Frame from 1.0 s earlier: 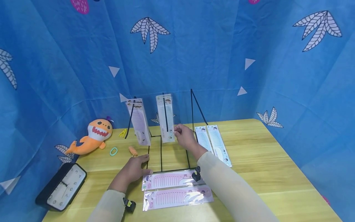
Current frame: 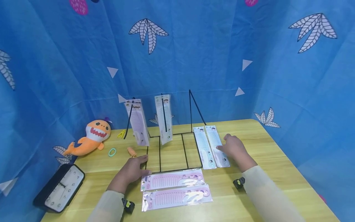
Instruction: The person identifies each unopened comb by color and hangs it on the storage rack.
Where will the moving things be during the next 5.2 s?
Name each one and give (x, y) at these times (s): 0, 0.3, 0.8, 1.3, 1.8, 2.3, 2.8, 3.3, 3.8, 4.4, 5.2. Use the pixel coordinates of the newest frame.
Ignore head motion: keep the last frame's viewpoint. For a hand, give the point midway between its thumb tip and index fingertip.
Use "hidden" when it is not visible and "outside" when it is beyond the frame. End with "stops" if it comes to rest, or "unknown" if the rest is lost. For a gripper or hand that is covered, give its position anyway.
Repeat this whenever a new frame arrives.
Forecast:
packaged pale blue comb: (216, 146) (218, 146) (223, 145) (224, 139) (227, 127) (232, 122) (232, 126) (201, 149) (180, 150) (176, 137) (170, 125)
right hand: (221, 143) (226, 151) (231, 152) (232, 139) (234, 131) (234, 132) (229, 137) (211, 156) (194, 156) (188, 146) (180, 133)

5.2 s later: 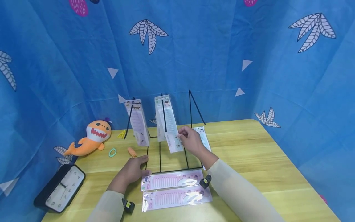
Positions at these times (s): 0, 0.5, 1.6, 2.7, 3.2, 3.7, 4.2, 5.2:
packaged pale blue comb: (170, 125) (164, 122) (162, 119) stops
packaged pale blue comb: (204, 140) (204, 140) (203, 147) (215, 146) (216, 145) (221, 136) (220, 127) (198, 147)
right hand: (180, 134) (173, 132) (206, 144) (221, 146) (223, 146) (228, 137) (225, 135) (207, 154)

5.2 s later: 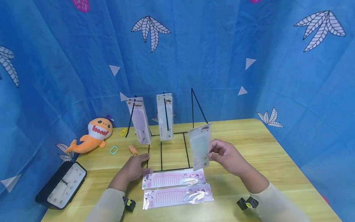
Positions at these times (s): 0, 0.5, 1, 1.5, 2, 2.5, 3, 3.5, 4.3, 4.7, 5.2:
packaged pale blue comb: (200, 147) (178, 154) (174, 152) (172, 141) (170, 129) (169, 126) (168, 123) stops
right hand: (209, 154) (189, 159) (185, 158) (182, 149) (179, 136) (177, 133) (175, 131) (185, 142) (199, 194) (200, 197) (200, 192)

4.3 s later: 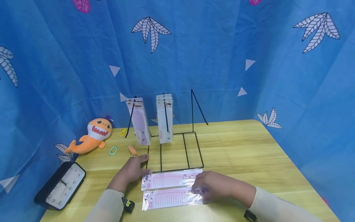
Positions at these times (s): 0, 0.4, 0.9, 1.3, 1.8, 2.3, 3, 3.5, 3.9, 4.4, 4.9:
packaged pink comb: (177, 198) (179, 200) (181, 198) (181, 195) (191, 161) (207, 149) (206, 142) (201, 129) (198, 120) (195, 116) (193, 114)
right hand: (198, 194) (200, 198) (200, 193) (196, 185) (208, 168) (216, 161) (215, 156) (210, 142) (206, 133) (203, 129) (202, 127)

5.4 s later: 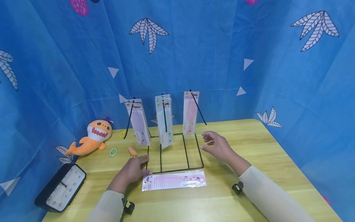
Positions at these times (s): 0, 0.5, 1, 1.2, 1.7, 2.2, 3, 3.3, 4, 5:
packaged pink comb: (174, 181) (174, 181) (177, 187) (179, 188) (180, 189) (183, 190) (186, 171) (199, 155) (202, 145) (195, 123)
right hand: (201, 141) (193, 180) (199, 184) (199, 185) (198, 188) (197, 188) (202, 174) (206, 166) (209, 159) (204, 136)

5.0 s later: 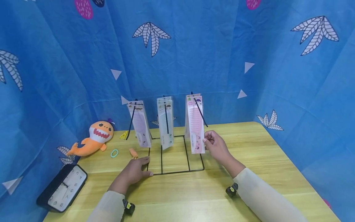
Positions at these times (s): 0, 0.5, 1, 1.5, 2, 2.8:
packaged pink comb: (196, 125) (194, 122) (194, 120) stops
right hand: (205, 138) (202, 134) (202, 133) (202, 133) (203, 133) (212, 140)

